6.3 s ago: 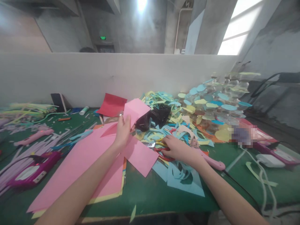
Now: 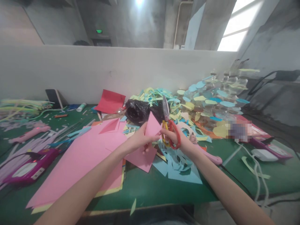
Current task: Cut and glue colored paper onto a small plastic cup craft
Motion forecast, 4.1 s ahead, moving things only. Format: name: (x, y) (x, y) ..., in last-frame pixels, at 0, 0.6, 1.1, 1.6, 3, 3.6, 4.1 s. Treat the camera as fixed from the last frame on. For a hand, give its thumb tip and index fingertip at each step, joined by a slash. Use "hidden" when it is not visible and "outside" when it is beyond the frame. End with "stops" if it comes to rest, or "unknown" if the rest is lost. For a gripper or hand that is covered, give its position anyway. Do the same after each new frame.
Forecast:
scissors with red and yellow handles: (169, 124) (183, 116) (198, 114) (196, 114) (189, 115) (186, 117) (182, 119)
pink paper with triangular fold: (152, 127) (150, 117) (166, 133) (167, 124) (110, 125) (113, 128) (113, 128)
small pink paper offcut: hidden (172, 131) (172, 131) (174, 126) (105, 123) stops
left hand: (160, 136)/(155, 130) (154, 119)/(155, 122) (171, 133)/(170, 126) (166, 125)/(169, 122) (110, 124)/(100, 116) (146, 128)/(144, 123) (180, 144)/(176, 144)
right hand: (160, 129)/(166, 135) (174, 116)/(180, 122) (187, 112)/(190, 119) (186, 113)/(189, 119) (179, 115)/(182, 123) (175, 116)/(178, 124) (176, 116)/(175, 126)

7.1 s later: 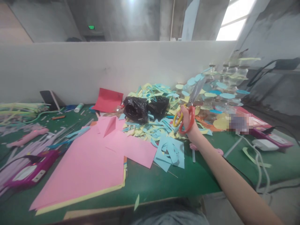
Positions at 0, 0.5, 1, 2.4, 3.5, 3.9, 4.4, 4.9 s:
scissors with red and yellow handles: (188, 109) (191, 107) (167, 123) hidden hidden hidden (166, 141) (166, 141)
rectangular pink paper sheet: (140, 151) (140, 151) (140, 151) (157, 120) (142, 118) (139, 116) (141, 115) (146, 114)
right hand: (180, 103)/(182, 115) (181, 104)/(182, 116) (165, 127)/(172, 124) (165, 120)/(163, 124) (154, 137)/(152, 133) (156, 134)/(152, 134) (159, 127)/(158, 127) (159, 125)/(159, 121)

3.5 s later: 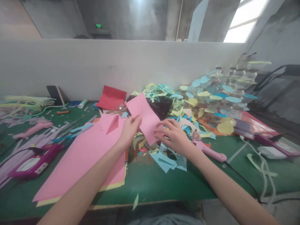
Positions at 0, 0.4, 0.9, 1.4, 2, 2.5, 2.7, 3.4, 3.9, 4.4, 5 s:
rectangular pink paper sheet: (144, 117) (142, 115) (143, 114) (149, 114) (148, 113) (150, 114) (152, 116) (157, 127) (153, 121) (151, 113) (151, 127)
left hand: (143, 117)/(143, 120) (142, 119)/(142, 121) (143, 118)/(144, 122) (154, 126)/(151, 122) (152, 125)/(149, 122) (151, 124)/(148, 123) (151, 124)/(148, 123) (149, 130)/(147, 127) (152, 124)/(150, 125) (152, 125)/(150, 127) (150, 130)/(149, 131)
right hand: (156, 138)/(154, 133) (158, 135)/(153, 134) (161, 128)/(160, 128) (161, 126)/(161, 121) (161, 126)/(160, 128) (161, 127)/(159, 128) (160, 125)/(160, 129) (162, 129)/(160, 130) (162, 126)/(160, 128) (161, 126)/(160, 129) (163, 124)/(162, 126)

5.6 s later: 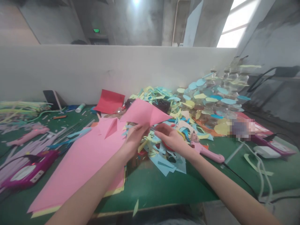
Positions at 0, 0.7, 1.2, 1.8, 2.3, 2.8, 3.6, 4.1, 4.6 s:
scissors with red and yellow handles: (166, 144) (166, 144) (166, 144) (166, 144) (166, 144) (166, 144) (168, 134) (166, 133) (164, 136)
rectangular pink paper sheet: (144, 114) (153, 121) (152, 117) (144, 113) (147, 121) (142, 115) (135, 106) (134, 106) (142, 108)
left hand: (149, 124)/(149, 131) (156, 128)/(153, 136) (154, 125)/(154, 132) (145, 121)/(144, 126) (149, 125)/(149, 127) unknown
right hand: (156, 131)/(156, 130) (155, 128)/(155, 133) (166, 119)/(167, 126) (167, 118)/(165, 120) (162, 125)/(163, 131) (164, 128)/(166, 133) (166, 135)/(172, 132) (158, 137)/(167, 139) (157, 141)/(164, 143)

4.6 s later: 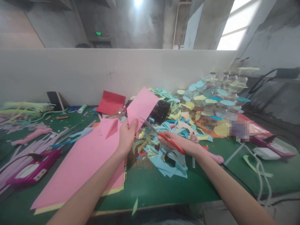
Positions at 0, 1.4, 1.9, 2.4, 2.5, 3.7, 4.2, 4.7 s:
rectangular pink paper sheet: (142, 109) (146, 108) (146, 108) (146, 108) (146, 108) (150, 110) (153, 111) (153, 116)
left hand: (138, 119)/(137, 124) (140, 120)/(140, 127) (142, 120)/(140, 127) (141, 121)/(141, 125) (141, 120)/(140, 125) (145, 122)/(142, 127) (147, 123)/(144, 129) (150, 125)/(147, 131)

